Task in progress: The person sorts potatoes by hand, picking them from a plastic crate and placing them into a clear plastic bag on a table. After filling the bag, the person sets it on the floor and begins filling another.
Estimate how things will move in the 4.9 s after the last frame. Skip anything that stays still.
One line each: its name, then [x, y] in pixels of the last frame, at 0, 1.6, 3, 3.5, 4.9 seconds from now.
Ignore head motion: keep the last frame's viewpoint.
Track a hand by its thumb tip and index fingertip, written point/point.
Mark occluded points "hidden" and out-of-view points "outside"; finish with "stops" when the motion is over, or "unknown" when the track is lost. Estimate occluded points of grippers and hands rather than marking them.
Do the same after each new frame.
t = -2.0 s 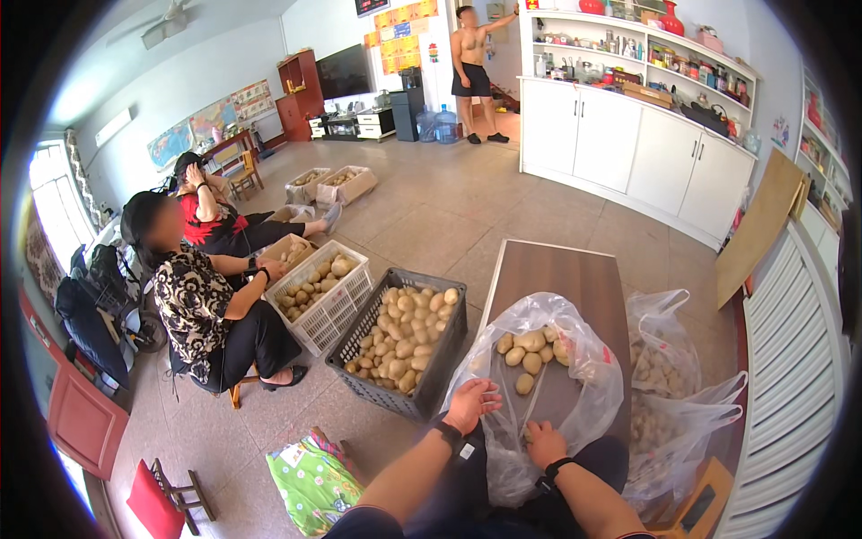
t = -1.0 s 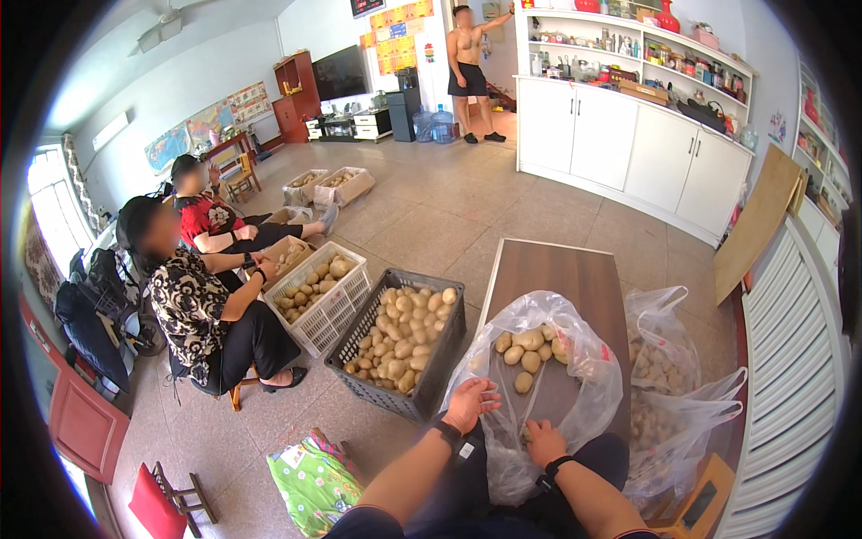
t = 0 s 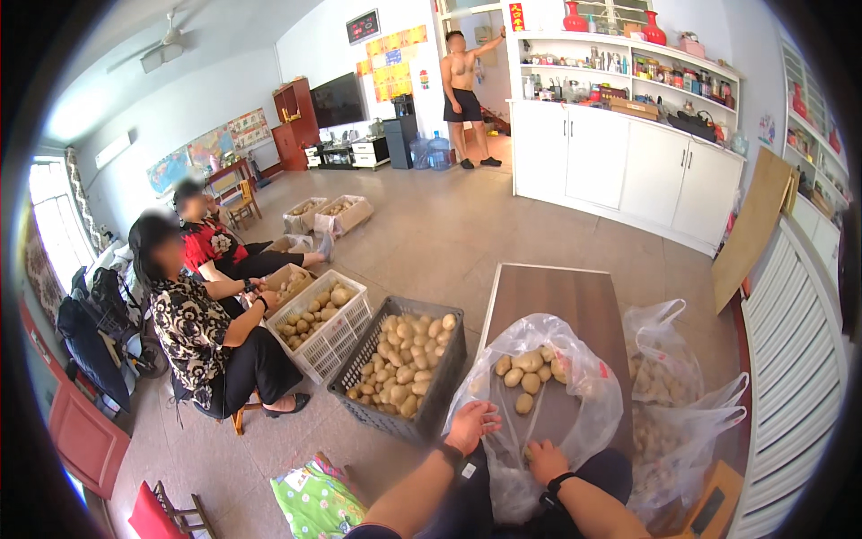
small round potato: hidden hidden [512, 416] [494, 415] [463, 404]
right hand: [533, 456]/[531, 443] [534, 455]/[531, 443] [511, 417]/[515, 415] [514, 422]/[516, 417] [522, 470]/[536, 464]

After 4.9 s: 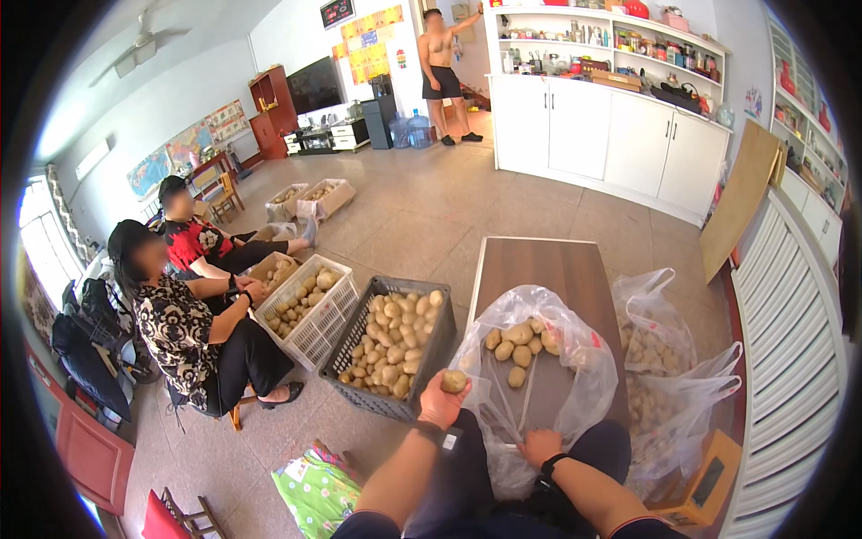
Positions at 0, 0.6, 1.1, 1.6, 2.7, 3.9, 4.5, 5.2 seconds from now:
small round potato: [454, 381] [415, 385] [402, 383] hidden hidden hidden hidden hidden
left hand: [441, 369]/[451, 368] [399, 374]/[404, 370] [419, 380]/[404, 379] [386, 367]/[392, 367] [452, 373]/[460, 372] [450, 373]/[460, 372] [451, 372]/[459, 370] [457, 370]/[463, 370]
right hand: [519, 445]/[532, 439] [522, 449]/[530, 447] [527, 447]/[535, 446] [523, 446]/[531, 445] [522, 449]/[531, 448] stops

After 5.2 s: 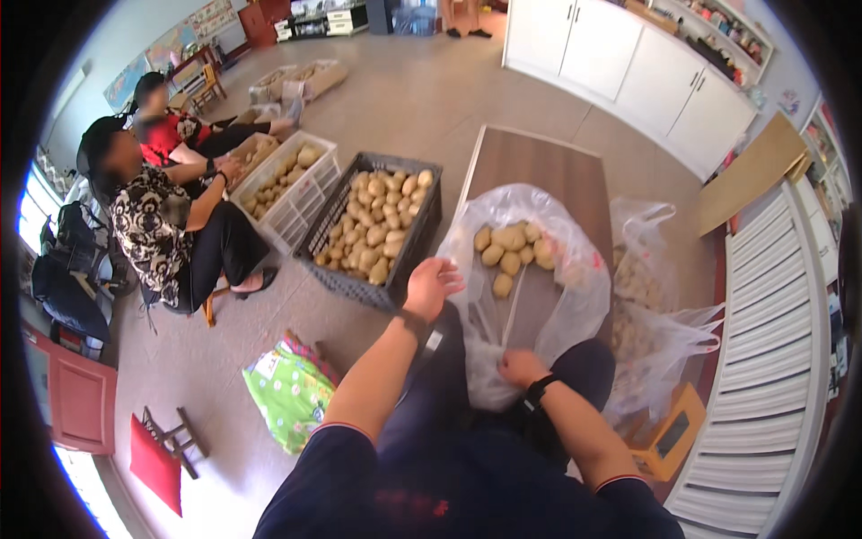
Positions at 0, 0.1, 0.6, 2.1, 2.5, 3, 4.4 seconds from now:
large oblong potato: hidden hidden hidden [552, 253] [554, 251] [540, 262] [522, 297]
right hand: [501, 364]/[507, 362] [501, 356]/[507, 350] [531, 299]/[544, 280] [553, 242]/[561, 248] [553, 239]/[556, 242] [540, 256]/[555, 256] [512, 311]/[520, 296]

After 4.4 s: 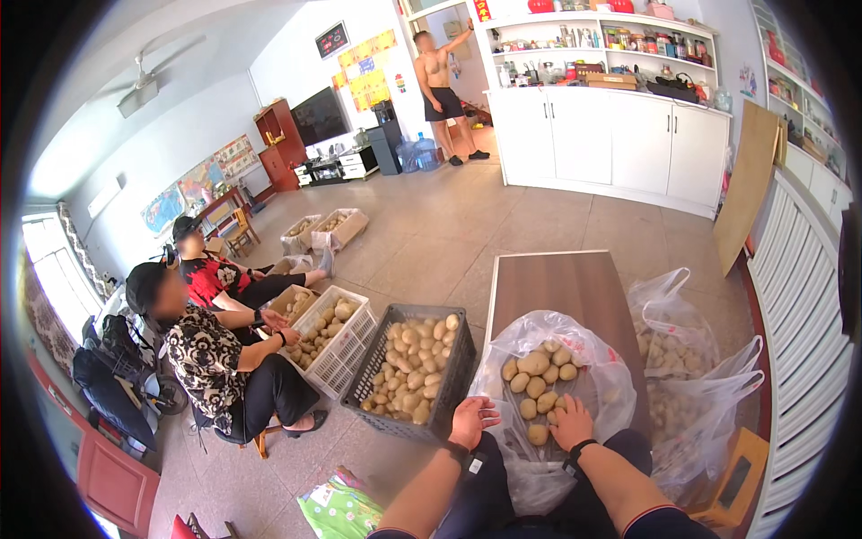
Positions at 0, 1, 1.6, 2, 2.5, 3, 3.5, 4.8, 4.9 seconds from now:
small oval potato: [537, 434] [538, 432] [515, 416] [517, 410] [503, 407] [499, 405] [491, 400] [466, 398] [471, 398]
large oblong potato: [560, 408] [576, 428] stops
left hand: [480, 397]/[487, 397] [488, 397]/[494, 396] [509, 406]/[513, 407] [512, 402]/[515, 405] [500, 395]/[505, 400] [494, 394]/[501, 398] [484, 393]/[493, 393] [453, 392]/[458, 394] [466, 394]/[463, 397]
right hand: [552, 423]/[557, 408] [540, 423]/[547, 408] [510, 418]/[515, 410] [514, 415]/[521, 402] [532, 430]/[533, 411] [538, 436]/[533, 427] stops

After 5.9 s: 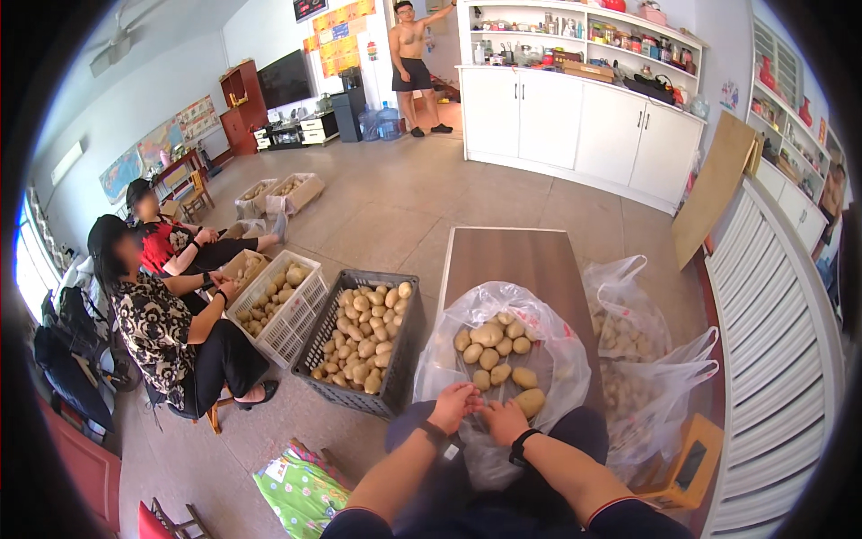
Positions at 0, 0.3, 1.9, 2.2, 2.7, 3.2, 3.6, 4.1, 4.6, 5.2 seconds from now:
small oval potato: [480, 406] [488, 403] [466, 392] [452, 390] [381, 395] hidden hidden hidden hidden hidden
large oblong potato: [529, 403] [529, 403] [519, 399] [518, 403] [519, 405] [524, 409] [507, 408] [516, 408] stops
left hand: [470, 383]/[474, 383] [471, 384]/[474, 383] [463, 387]/[468, 386] [443, 377]/[455, 379] [383, 383]/[378, 381] [344, 344]/[349, 342] [371, 477]/[369, 477] [392, 521]/[392, 516] [392, 528]/[392, 520] [359, 509]/[366, 516]
right hand: [492, 417]/[485, 407] [489, 412]/[488, 392] [514, 402]/[518, 392] [508, 416]/[515, 392] [511, 417]/[519, 392] [516, 419]/[525, 394] [500, 419]/[506, 394] [507, 421]/[514, 396] stops

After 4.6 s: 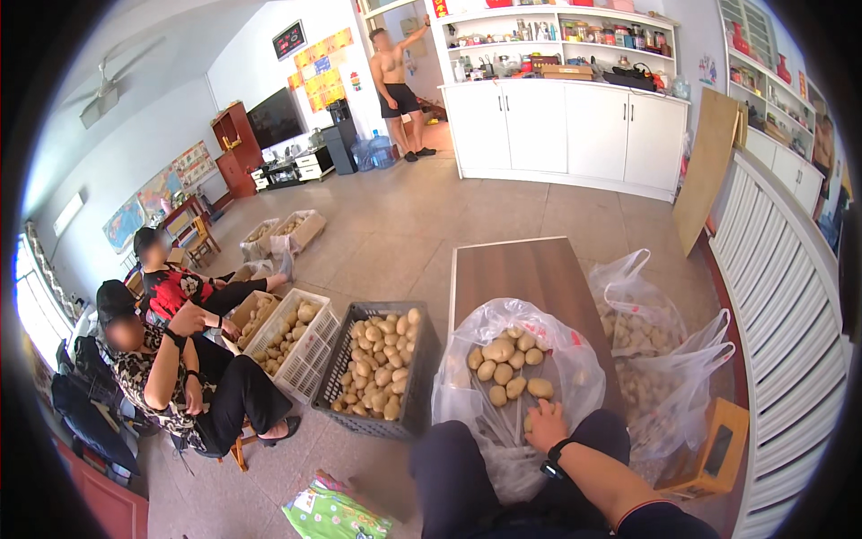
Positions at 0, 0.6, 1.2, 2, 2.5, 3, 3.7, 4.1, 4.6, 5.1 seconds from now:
left hand: outside [389, 531]/[396, 538] [442, 472]/[440, 480] [469, 366]/[473, 368] [471, 304]/[477, 303] [455, 276]/[458, 276] [483, 391]/[487, 391] [486, 405]/[491, 403] [496, 405]/[499, 406] [499, 407]/[503, 409]
right hand: [528, 433]/[530, 407] [529, 434]/[532, 408] [527, 434]/[529, 409] [522, 428]/[528, 404] [446, 503]/[441, 506] [460, 509]/[453, 512] [505, 444]/[503, 435] [527, 420]/[533, 402] [527, 436]/[537, 405] [516, 416]/[525, 401]

